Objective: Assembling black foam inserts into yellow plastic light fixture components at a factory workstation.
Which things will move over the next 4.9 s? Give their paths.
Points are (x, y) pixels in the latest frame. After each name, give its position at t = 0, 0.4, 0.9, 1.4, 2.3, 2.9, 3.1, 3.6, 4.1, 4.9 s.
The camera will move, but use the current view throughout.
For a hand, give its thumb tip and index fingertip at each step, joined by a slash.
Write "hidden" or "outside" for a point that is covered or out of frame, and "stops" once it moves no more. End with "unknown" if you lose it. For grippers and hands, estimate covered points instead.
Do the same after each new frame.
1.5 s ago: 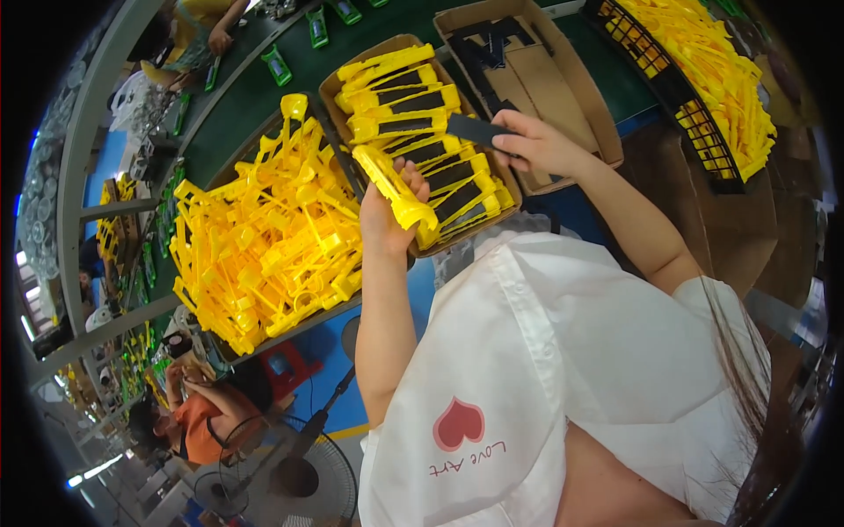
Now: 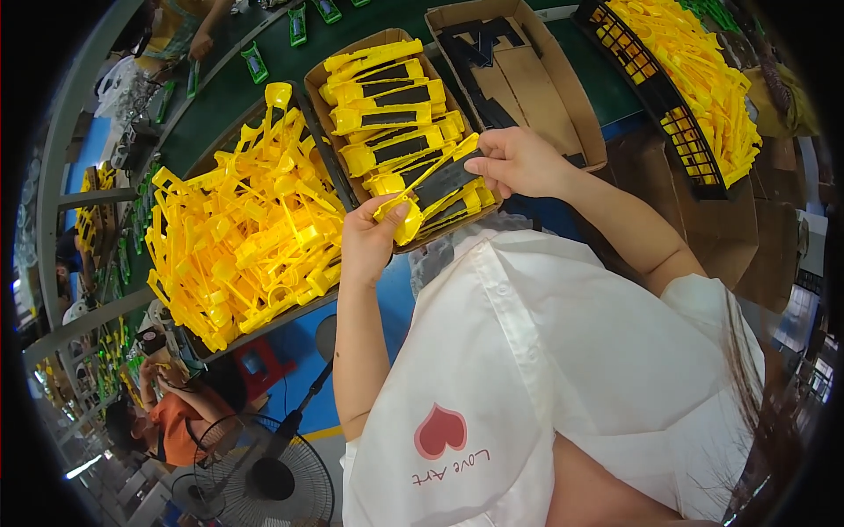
yellow plastic fixture frame: (425, 188) (425, 192) (447, 197) (440, 152) (410, 144) stops
black foam strip: (447, 182) (446, 184) (454, 193) (443, 151) (421, 141) stops
yellow plastic fixture frame: hidden hidden hidden hidden (280, 164) (293, 163) (403, 161) (450, 175) (464, 188) (440, 194)
black foam strip: hidden hidden hidden hidden (532, 107) (519, 121) (491, 97) (481, 95) (471, 143) (457, 189)
left hand: (403, 204)/(404, 197) (406, 204)/(406, 196) (428, 211)/(420, 203) (430, 166)/(412, 163) (282, 182)/(267, 173) (238, 198)/(248, 207) (311, 193)/(326, 200) (371, 193)/(387, 208) (422, 216)/(426, 192) (418, 208)/(418, 201)
right hand: (471, 167)/(484, 171) (468, 169)/(478, 173) (471, 176)/(484, 163) (456, 151)/(465, 141) (532, 117)/(534, 118) (526, 133)/(527, 134) (504, 112)/(499, 118) (506, 107)/(503, 112) (502, 142)/(495, 128) (477, 180)/(484, 178)

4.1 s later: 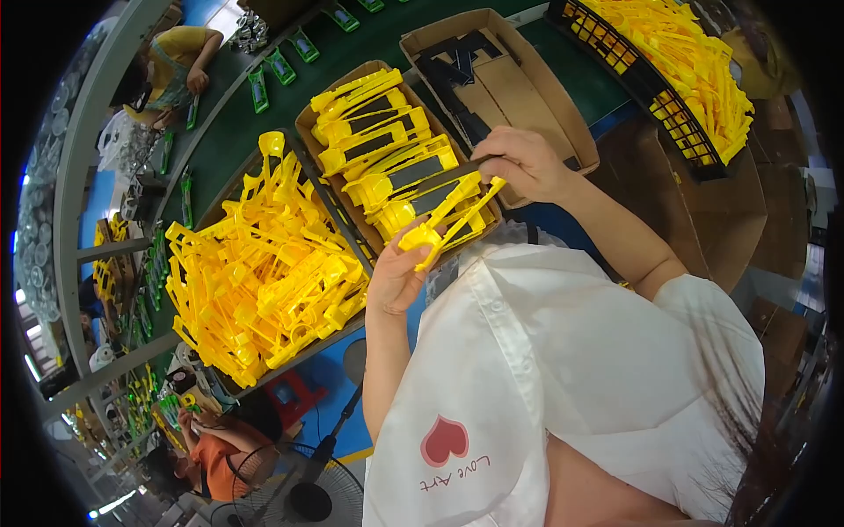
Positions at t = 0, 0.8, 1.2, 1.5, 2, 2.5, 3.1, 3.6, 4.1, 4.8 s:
yellow plastic fixture frame: (451, 220) (432, 226) (434, 226) (446, 223) (443, 205) (425, 220) (425, 220) (425, 220) (425, 220) hidden
black foam strip: (452, 174) (449, 217) (445, 217) (450, 224) (447, 206) (437, 210) (437, 210) (437, 210) (437, 210) hidden
yellow plastic fixture frame: hidden hidden hidden hidden hidden hidden (310, 266) (331, 322) (357, 310) (411, 216)
black foam strip: hidden hidden hidden hidden hidden (503, 121) (515, 124) (505, 127) (483, 140) (432, 211)
left hand: (421, 246)/(423, 221) (417, 238)/(417, 230) (417, 240)/(418, 230) (436, 241)/(424, 239) (440, 219)/(418, 218) (380, 220)/(356, 208) (301, 270)/(298, 260) (268, 294)/(266, 290) (306, 266)/(303, 261) (395, 239)/(399, 230)
right hand: (484, 166)/(475, 154) (468, 204)/(476, 201) (460, 202)/(478, 179) (465, 212)/(476, 193) (453, 212)/(469, 199) (495, 127)/(498, 118) (510, 122)/(510, 117) (515, 115)/(516, 122) (500, 134)/(503, 138) (451, 198)/(457, 197)

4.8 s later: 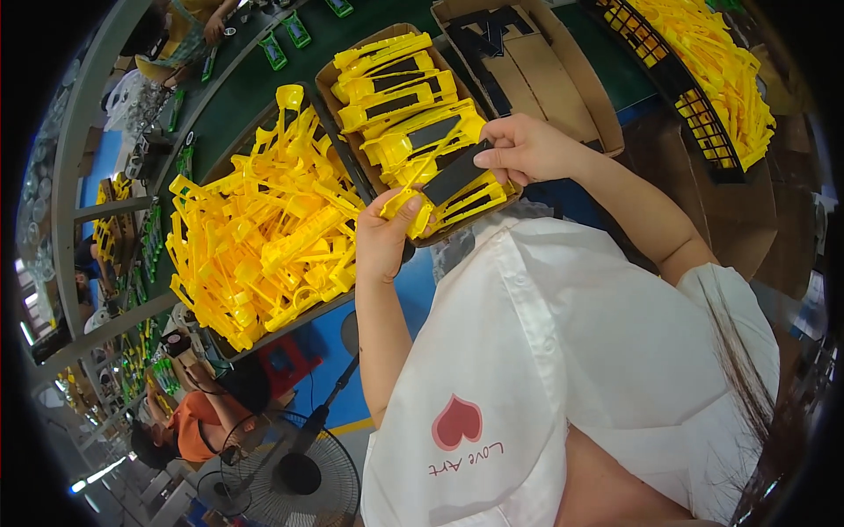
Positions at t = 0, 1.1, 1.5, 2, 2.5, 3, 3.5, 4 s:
yellow plastic fixture frame: (434, 178) (459, 161) (451, 164) (453, 175) (445, 178) stops
black foam strip: (456, 174) (467, 161) (456, 161) (457, 173) stops
yellow plastic fixture frame: hidden hidden hidden hidden hidden (257, 259) (301, 215) (375, 164)
black foam strip: hidden hidden hidden (495, 85) (537, 123) (530, 116) (555, 67) (565, 89)
left hand: (417, 199)/(420, 190) (460, 174)/(437, 185) (446, 187)/(416, 161) (433, 182)/(410, 159) (289, 234)/(263, 234) (271, 271)/(255, 271) (303, 260)/(309, 244) (403, 218)/(409, 229)
right hand: (480, 161)/(485, 162) (483, 168)/(494, 145) (487, 170)/(492, 144) (497, 105)/(507, 92) (541, 139)/(545, 120) (539, 136)/(545, 116) (563, 85)/(569, 87) (566, 103)/(576, 101)

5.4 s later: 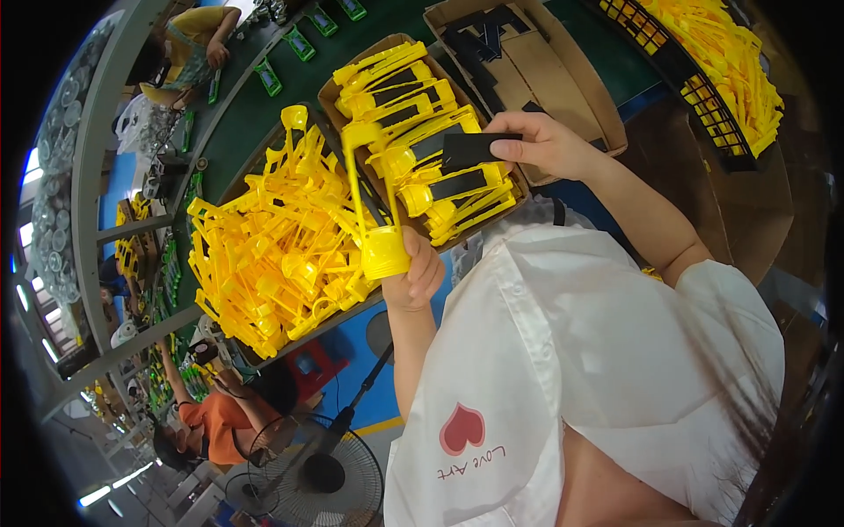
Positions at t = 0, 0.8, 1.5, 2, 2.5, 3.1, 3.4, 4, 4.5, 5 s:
yellow plastic fixture frame: (373, 200) (400, 187) (425, 182) (386, 183) (390, 178) (391, 173) (433, 208) (443, 205) (454, 185) (448, 190)
black foam strip: (479, 149) (413, 178) (421, 164) (432, 182) (438, 196) (454, 180) (446, 199) (450, 197) (460, 188) (457, 187)
left hand: (391, 239)/(410, 249) (388, 236)/(404, 207) (418, 233)/(440, 223) (388, 236)/(398, 207) (398, 223)/(407, 199) (389, 215)/(386, 202) (409, 224)/(411, 215) (422, 220)/(427, 213) (460, 202)/(445, 202) (429, 136)/(412, 113)
right hand: (490, 151)/(478, 147) (429, 178)/(421, 172) (438, 167)/(429, 161) (448, 177)/(439, 168) (454, 202)/(454, 191) (465, 168)/(474, 169) (462, 186)/(475, 183) (469, 180)/(485, 146) (471, 180)/(482, 159) (534, 128)/(545, 113)

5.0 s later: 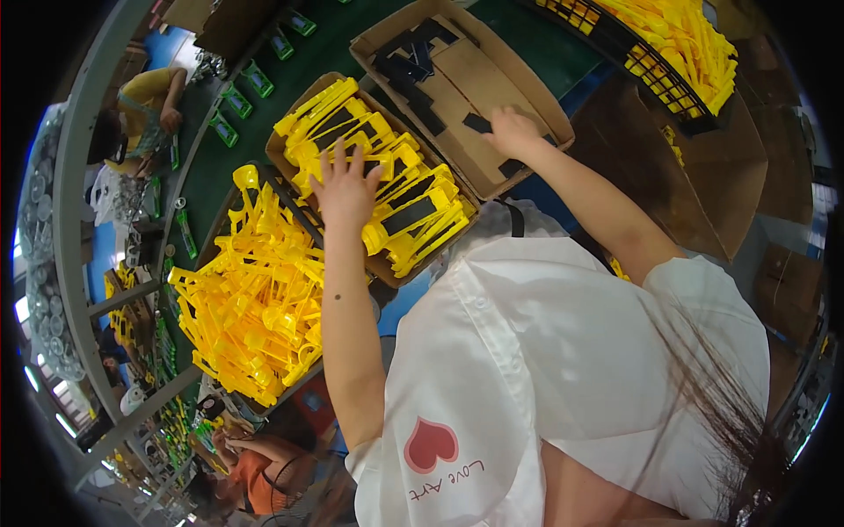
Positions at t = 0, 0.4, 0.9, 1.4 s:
yellow plastic fixture frame: (367, 167) (349, 168) stops
black foam strip: (481, 125) (499, 116) (501, 127) (428, 165)
yellow plastic fixture frame: hidden hidden (277, 248) (267, 326)
left hand: (377, 167)/(357, 147) (311, 220)/(291, 215) (297, 259)/(276, 253) (260, 345)/(255, 340)
right hand: (483, 135)/(492, 118) (508, 119)/(515, 122) (507, 131)/(514, 127) (450, 165)/(447, 159)

